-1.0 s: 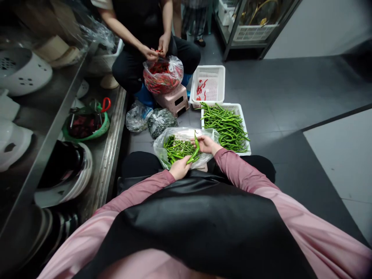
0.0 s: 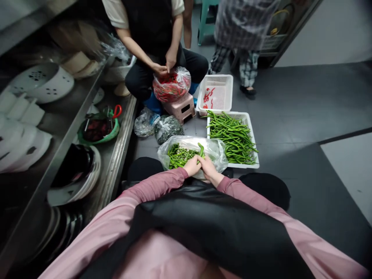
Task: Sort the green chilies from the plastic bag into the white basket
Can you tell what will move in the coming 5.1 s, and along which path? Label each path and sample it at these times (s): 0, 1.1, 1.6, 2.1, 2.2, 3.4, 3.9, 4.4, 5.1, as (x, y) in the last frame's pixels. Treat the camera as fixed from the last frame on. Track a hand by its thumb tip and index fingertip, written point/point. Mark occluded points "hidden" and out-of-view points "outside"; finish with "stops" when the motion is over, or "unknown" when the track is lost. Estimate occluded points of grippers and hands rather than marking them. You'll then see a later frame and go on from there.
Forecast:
clear plastic bag of green chilies: (192, 156) (195, 155) (194, 153) (204, 160) (206, 162) (197, 160) (207, 157) (218, 154) (213, 158)
left hand: (201, 162)/(201, 159) (176, 141)/(173, 135) (168, 134)/(169, 137) (171, 137)/(173, 140) (174, 141)/(174, 144) (164, 180)/(159, 167) unknown
right hand: (197, 156)/(197, 158) (224, 126)/(228, 120) (221, 152)/(227, 155) (249, 167)/(254, 167) (254, 164)/(259, 164) (221, 126)/(218, 124) (230, 136)/(225, 129) (240, 133)/(235, 126) (234, 141)/(233, 131)

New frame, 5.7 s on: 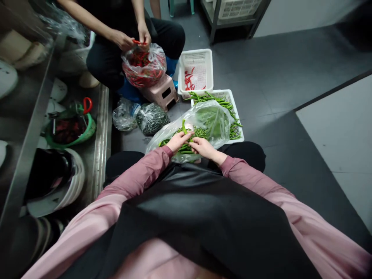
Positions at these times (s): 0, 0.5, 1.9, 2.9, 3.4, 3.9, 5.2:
clear plastic bag of green chilies: (195, 131) (195, 131) (189, 136) (194, 136) (191, 137) (178, 140) (178, 140)
large bunch of green chilies: hidden hidden hidden hidden (193, 142) (179, 131) (174, 128)
left hand: (190, 132)/(192, 133) (183, 146)/(186, 140) (192, 164)/(189, 151) (188, 154)/(188, 143) (189, 153)/(190, 147) (178, 144)/(181, 132) (179, 137)/(180, 135)

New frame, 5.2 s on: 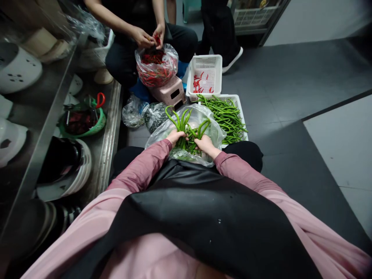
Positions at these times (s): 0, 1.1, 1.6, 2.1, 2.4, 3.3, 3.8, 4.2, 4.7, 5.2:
large bunch of green chilies: (181, 128) (183, 130) (185, 128) (182, 130) (189, 136) (176, 127) (178, 126) (181, 129) (175, 123) (179, 126)
left hand: (185, 136)/(187, 134) (188, 135)/(190, 132) (190, 132)/(190, 128) (188, 139)/(189, 134) (194, 144)/(195, 138) (174, 113)/(174, 114) (180, 114)/(180, 116) unknown
right hand: (193, 139)/(193, 137) (188, 138)/(187, 135) (197, 125)/(198, 126) (206, 129)/(203, 121) (208, 115)/(205, 108) (198, 127)/(197, 132) (184, 135)/(187, 129) (186, 134)/(186, 135) (197, 141)/(200, 143) (199, 149)/(196, 147)

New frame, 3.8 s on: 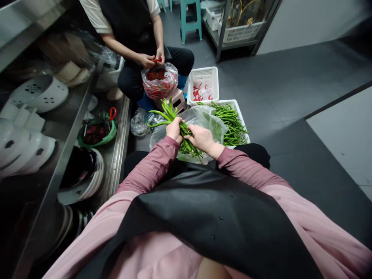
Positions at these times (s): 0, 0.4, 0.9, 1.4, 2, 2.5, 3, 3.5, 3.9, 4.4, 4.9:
large bunch of green chilies: (180, 129) (182, 131) (177, 126) (180, 129) (178, 129) (177, 129) (177, 125) (178, 124) (178, 124) (164, 119) (187, 128)
right hand: (186, 136)/(188, 131) (187, 135)/(188, 136) (197, 141)/(201, 142) (198, 145)/(196, 145) (194, 143)/(194, 143) (192, 142)/(191, 147) (191, 145)/(189, 151) (192, 144)/(192, 150) (196, 148)/(195, 152) (192, 144)/(193, 138) (194, 130)/(197, 121)

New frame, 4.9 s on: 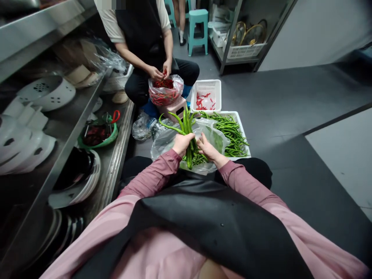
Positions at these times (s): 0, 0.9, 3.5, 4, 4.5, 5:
clear plastic bag of green chilies: (191, 145) (191, 145) (188, 138) (203, 144) stops
large bunch of green chilies: (188, 138) (204, 145) (219, 118) hidden hidden hidden
left hand: (195, 135)/(193, 134) (205, 144)/(207, 142) (202, 173)/(204, 175) (200, 159)/(201, 159) (208, 159)/(208, 160) (205, 148)/(205, 153)
right hand: (195, 140)/(199, 131) (203, 153)/(199, 143) (198, 139)/(193, 136) (213, 164)/(206, 158) (221, 166)/(214, 165) (205, 145)/(204, 146)

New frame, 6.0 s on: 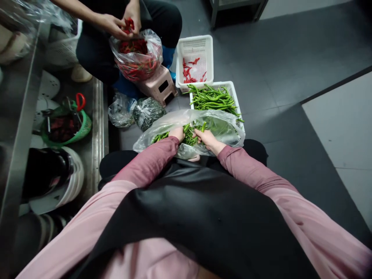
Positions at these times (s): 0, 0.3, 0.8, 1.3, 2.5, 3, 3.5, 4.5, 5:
small bunch of green chilies: (202, 130) (193, 130) (202, 125) (202, 131) (202, 127) stops
right hand: (194, 130)/(195, 136) (187, 135)/(186, 137) (197, 122)/(195, 122) (199, 122)/(198, 124) (194, 122)/(197, 123) (202, 114)/(204, 118) (196, 118)/(199, 122) (192, 121)/(195, 122) (192, 124)/(196, 125)

